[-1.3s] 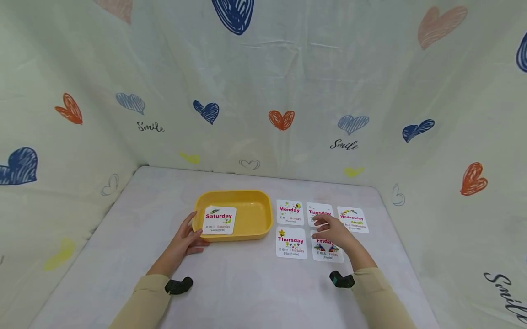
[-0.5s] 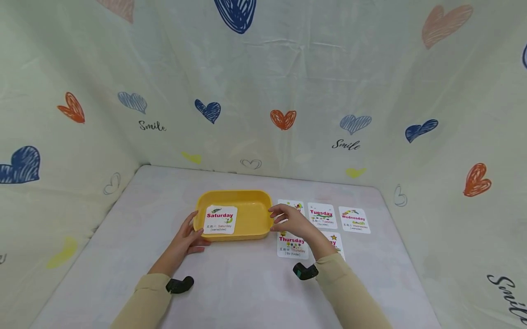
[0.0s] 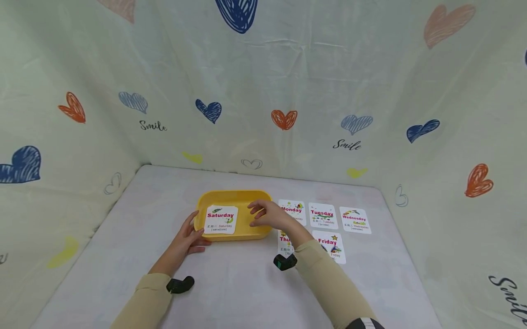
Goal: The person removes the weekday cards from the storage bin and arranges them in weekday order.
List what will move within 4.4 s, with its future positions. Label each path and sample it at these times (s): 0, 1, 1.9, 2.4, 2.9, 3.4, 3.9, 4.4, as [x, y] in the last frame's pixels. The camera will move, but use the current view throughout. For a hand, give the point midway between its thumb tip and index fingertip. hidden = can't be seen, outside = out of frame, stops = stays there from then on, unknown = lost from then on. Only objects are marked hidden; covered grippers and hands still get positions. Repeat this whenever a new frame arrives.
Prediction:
white Saturday card: [221, 219] [221, 219] [221, 220] [221, 219] [222, 219] [225, 215] [228, 209] [229, 206]
right hand: [246, 218] [231, 214] [229, 215] [229, 215] [231, 215] [235, 212] [237, 209] [239, 202]

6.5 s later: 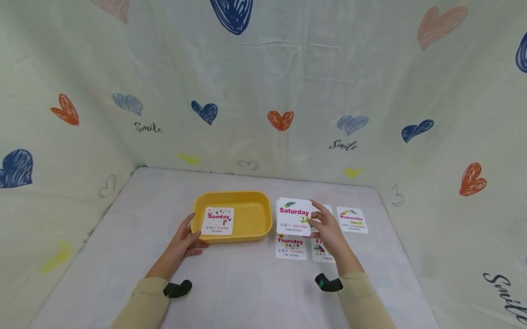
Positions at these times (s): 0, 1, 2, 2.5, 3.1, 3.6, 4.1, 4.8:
white Saturday card: [294, 218] [326, 234] [350, 244] [360, 250] stops
right hand: [308, 212] [342, 229] [365, 243] [368, 249] stops

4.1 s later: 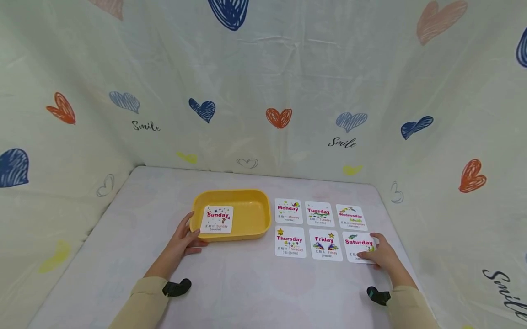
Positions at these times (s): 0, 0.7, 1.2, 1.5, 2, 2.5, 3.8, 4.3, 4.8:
right hand: [366, 247] [365, 247] [367, 248] [362, 237] [332, 226] [299, 216] [235, 216] [230, 218] [228, 218]

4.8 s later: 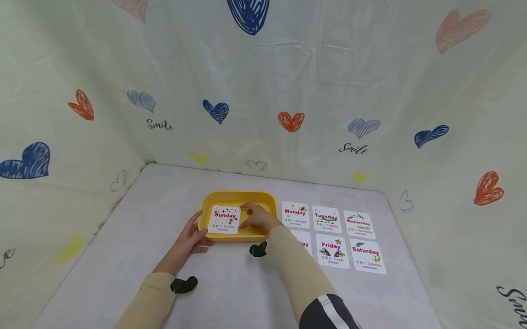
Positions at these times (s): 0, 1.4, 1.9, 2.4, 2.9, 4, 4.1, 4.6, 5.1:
white Sunday card: [224, 219] [225, 219] [224, 221] [226, 219] [224, 219] [238, 210] [242, 210] [262, 225] [281, 245]
right hand: [236, 219] [235, 218] [236, 218] [238, 215] [237, 214] [256, 204] [258, 204] [278, 213] [297, 234]

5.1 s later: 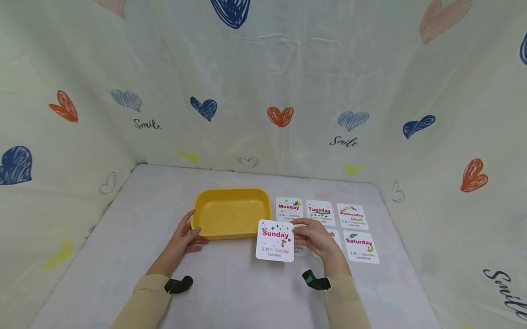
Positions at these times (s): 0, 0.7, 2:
white Sunday card: [275, 240] [287, 266] [293, 277]
right hand: [290, 229] [301, 254] [307, 264]

